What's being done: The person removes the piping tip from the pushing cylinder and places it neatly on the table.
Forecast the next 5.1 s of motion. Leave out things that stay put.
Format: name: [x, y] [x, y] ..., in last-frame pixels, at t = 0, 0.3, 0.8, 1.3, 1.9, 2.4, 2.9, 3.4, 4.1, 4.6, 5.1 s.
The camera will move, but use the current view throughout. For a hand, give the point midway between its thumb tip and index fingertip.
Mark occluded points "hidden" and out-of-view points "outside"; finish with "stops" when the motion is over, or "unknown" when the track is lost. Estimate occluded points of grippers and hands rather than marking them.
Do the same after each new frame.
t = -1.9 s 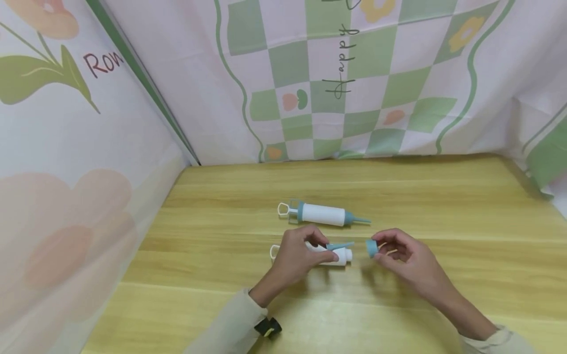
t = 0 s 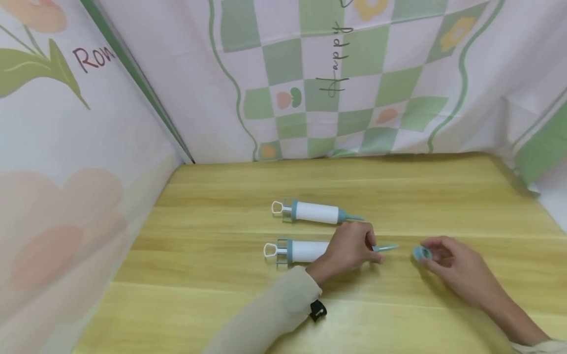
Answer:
teal piping tip: [384, 248] [392, 245] [398, 259] [396, 257] [397, 258] [398, 257] [387, 256] stops
left hand: [391, 254] [397, 253] [403, 264] [398, 263] [397, 252] [400, 253] [397, 255] [384, 245] [348, 230] [323, 223] [299, 210]
right hand: [432, 253] [432, 253] [435, 256] [433, 257] [429, 258] [421, 252] [409, 244] [400, 241] [383, 232] [376, 225] [386, 212]

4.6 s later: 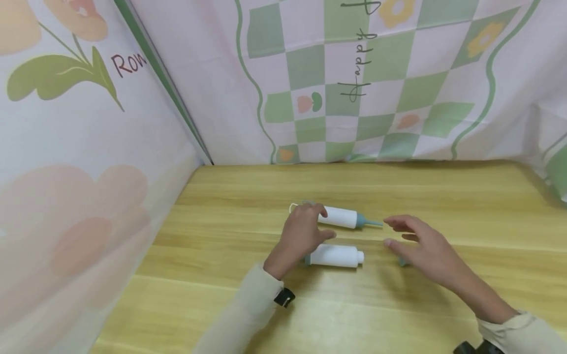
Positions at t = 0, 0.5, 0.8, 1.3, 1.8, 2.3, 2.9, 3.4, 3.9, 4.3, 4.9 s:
left hand: [343, 226] [318, 213] [314, 209] [312, 202] [319, 205] [324, 209] stops
right hand: [397, 230] [407, 218] [405, 216] [399, 218] [395, 217] [381, 218] [372, 217] stops

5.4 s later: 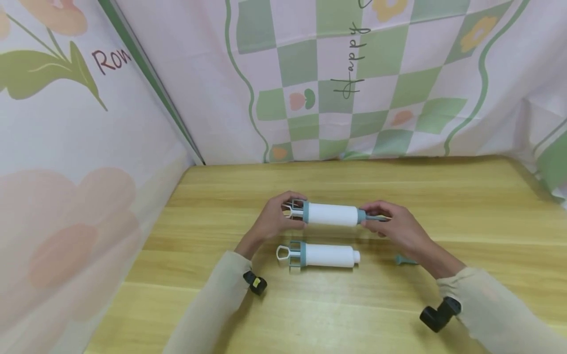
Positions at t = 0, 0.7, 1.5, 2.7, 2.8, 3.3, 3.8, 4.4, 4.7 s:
white piping cylinder with plunger: [328, 214] [331, 220] [332, 231] [334, 234] [333, 234] stops
teal piping tip with screw collar: [363, 216] [371, 222] [372, 233] [374, 237] [373, 236] stops
left hand: [318, 213] [320, 219] [320, 230] [324, 233] [323, 233] [320, 232] stops
right hand: [372, 214] [380, 220] [385, 227] [383, 233] [382, 233] [384, 227] [385, 228] [383, 231] [382, 232]

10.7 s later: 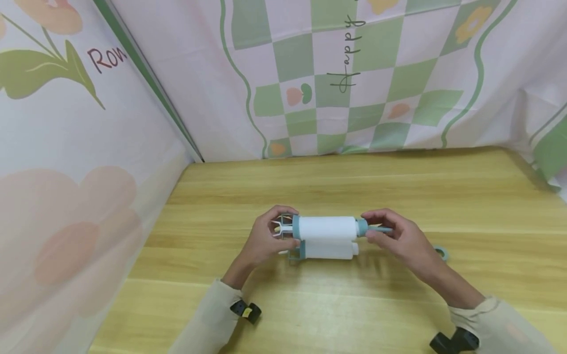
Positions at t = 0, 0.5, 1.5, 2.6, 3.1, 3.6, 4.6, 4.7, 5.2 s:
white piping cylinder with plunger: [322, 227] [322, 229] [318, 226] [320, 210] [322, 209] [318, 205] stops
teal piping tip with screw collar: [363, 227] [364, 230] [362, 228] [372, 229] stops
left hand: [310, 228] [310, 228] [306, 227] [311, 213] [312, 209] stops
right hand: [377, 224] [379, 222] [373, 226] [386, 228] stops

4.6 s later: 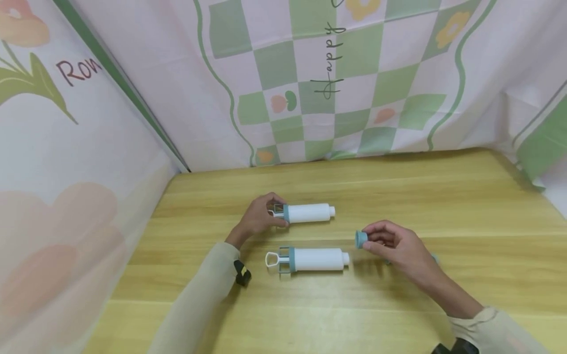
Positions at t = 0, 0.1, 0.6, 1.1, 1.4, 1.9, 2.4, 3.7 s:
left hand: [299, 215] [299, 215] [299, 216] [296, 213] [293, 213] [292, 217] [290, 216] [293, 230]

